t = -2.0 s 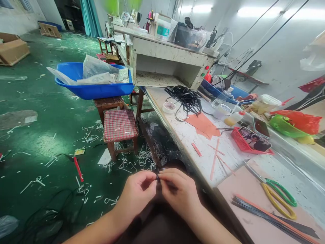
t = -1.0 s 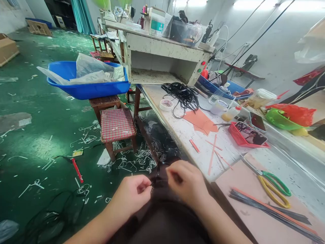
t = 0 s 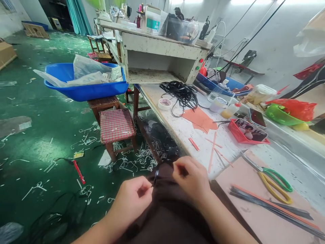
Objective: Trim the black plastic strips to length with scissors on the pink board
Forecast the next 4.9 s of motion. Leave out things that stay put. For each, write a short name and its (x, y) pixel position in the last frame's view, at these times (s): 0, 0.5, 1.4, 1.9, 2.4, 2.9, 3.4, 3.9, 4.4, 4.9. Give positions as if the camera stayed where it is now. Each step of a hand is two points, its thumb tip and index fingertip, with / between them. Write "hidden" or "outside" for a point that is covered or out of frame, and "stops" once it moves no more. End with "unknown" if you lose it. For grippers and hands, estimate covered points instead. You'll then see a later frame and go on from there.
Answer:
left hand: (150, 190)/(150, 198) (156, 187)/(156, 194) (154, 186)/(153, 189) (154, 183)/(153, 186) (155, 179)/(156, 183) (153, 180)/(157, 184) (153, 182)/(157, 187) (153, 181)/(156, 189) (155, 182)/(158, 188) (157, 187)/(155, 194)
right hand: (177, 164)/(173, 169) (163, 181)/(157, 183) (162, 180)/(158, 181) (161, 181)/(157, 178) (163, 179)/(158, 180) (163, 177)/(156, 179) (164, 180)/(159, 185) (162, 180)/(158, 184) (163, 178)/(162, 185) (173, 168)/(173, 171)

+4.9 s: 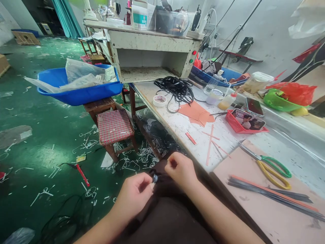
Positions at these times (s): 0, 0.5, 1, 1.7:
right hand: (169, 164)/(169, 168) (163, 188)/(150, 175) (157, 188)/(155, 187) (153, 186)/(157, 186)

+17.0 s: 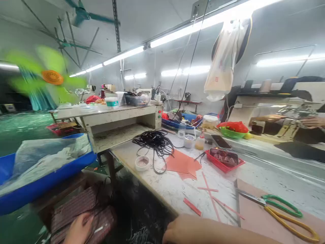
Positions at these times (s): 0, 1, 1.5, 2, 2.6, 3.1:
long flat black cord: hidden (166, 132) (165, 140) (160, 163) (243, 241) outside
left hand: (94, 206)/(93, 212) (173, 137)/(172, 136) unknown
right hand: outside (171, 158)/(170, 158) unknown

